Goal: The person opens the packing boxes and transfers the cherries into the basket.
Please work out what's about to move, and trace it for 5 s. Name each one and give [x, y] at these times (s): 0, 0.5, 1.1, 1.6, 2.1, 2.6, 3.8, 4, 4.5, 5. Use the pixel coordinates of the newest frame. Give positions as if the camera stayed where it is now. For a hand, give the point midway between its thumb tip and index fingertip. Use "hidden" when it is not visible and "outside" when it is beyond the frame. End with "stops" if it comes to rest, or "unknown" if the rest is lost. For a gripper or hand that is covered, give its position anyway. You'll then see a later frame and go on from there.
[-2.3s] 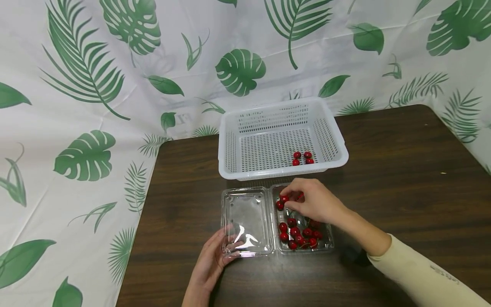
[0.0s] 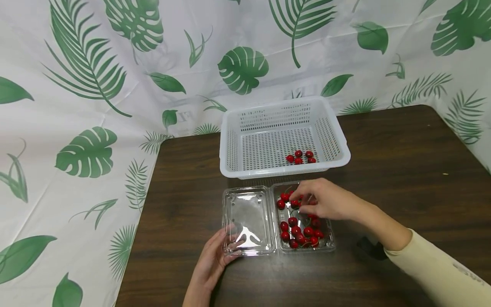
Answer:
red cherry: [301, 239] [300, 237] [298, 235] [297, 226] [300, 202] [311, 161] [315, 155] [302, 157] [265, 161] [265, 161]
right hand: [298, 206] [298, 239] [297, 237] [296, 228] [302, 203] [313, 161] [318, 154] [319, 155] [300, 187] [293, 220]

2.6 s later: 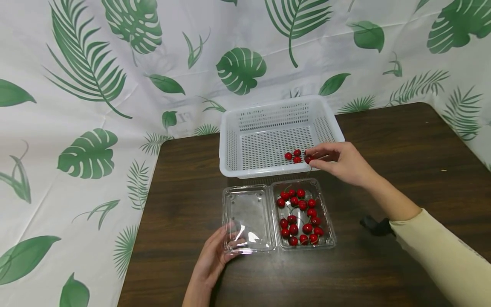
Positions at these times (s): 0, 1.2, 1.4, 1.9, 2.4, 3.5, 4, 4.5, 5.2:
red cherry: [308, 159] [313, 153] [300, 155] [264, 160] stops
red cherry: [292, 219] [292, 219] [292, 219] [292, 219] [292, 219] [291, 217] [292, 206] [298, 189] [309, 160]
right hand: [311, 159] [316, 152] [317, 153] [298, 185] [292, 218] [290, 221] [292, 210] [299, 192] [309, 163]

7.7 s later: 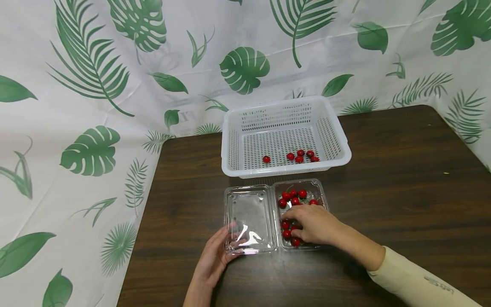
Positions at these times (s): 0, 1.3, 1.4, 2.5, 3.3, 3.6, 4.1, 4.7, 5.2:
red cherry: [293, 229] [293, 223] [294, 221] [311, 159] [313, 157] hidden hidden hidden hidden
right hand: [289, 227] [289, 224] [290, 223] [310, 160] [317, 157] [317, 157] [302, 184] [287, 221] [286, 223]

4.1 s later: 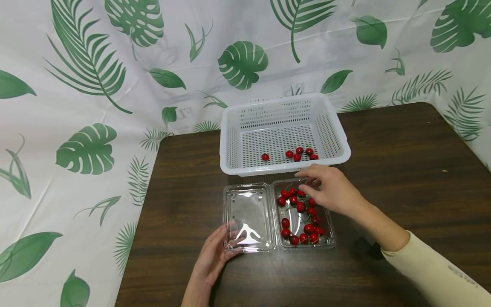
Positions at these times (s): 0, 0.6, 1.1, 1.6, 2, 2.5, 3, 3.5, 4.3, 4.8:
red cherry: [285, 223] [285, 223] [285, 222] [285, 222] [287, 218] [290, 200] [303, 166] [318, 144] [316, 151] [312, 154]
right hand: [301, 183] [286, 220] [285, 222] [285, 223] [286, 219] [292, 200] [305, 167] [321, 143] [320, 148] [311, 160]

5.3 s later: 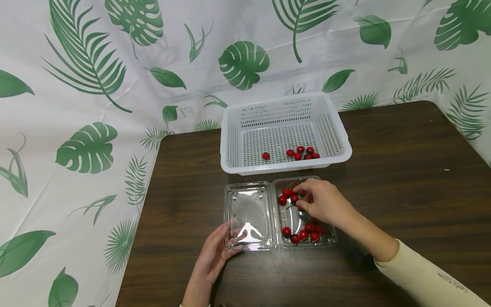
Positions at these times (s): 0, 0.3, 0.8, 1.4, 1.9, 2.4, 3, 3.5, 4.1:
red cherry: [300, 205] [300, 205] [289, 211] [288, 210] [290, 201] [299, 170] [311, 153] [313, 153] hidden
right hand: [299, 199] [298, 207] [295, 211] [287, 210] [290, 200] [300, 171] [312, 154] [315, 154] [305, 168]

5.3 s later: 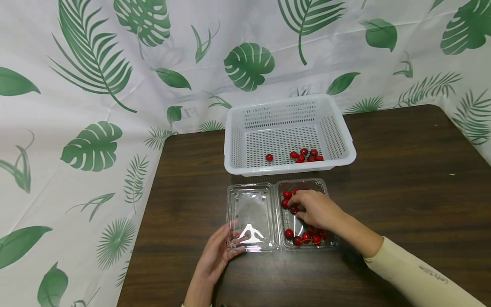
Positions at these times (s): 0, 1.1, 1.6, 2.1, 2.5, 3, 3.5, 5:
red cherry: [294, 209] [303, 191] [313, 158] [314, 151] [314, 154] hidden hidden hidden
right hand: [295, 211] [300, 194] [312, 160] [318, 151] [321, 150] [311, 165] [292, 204] [288, 208]

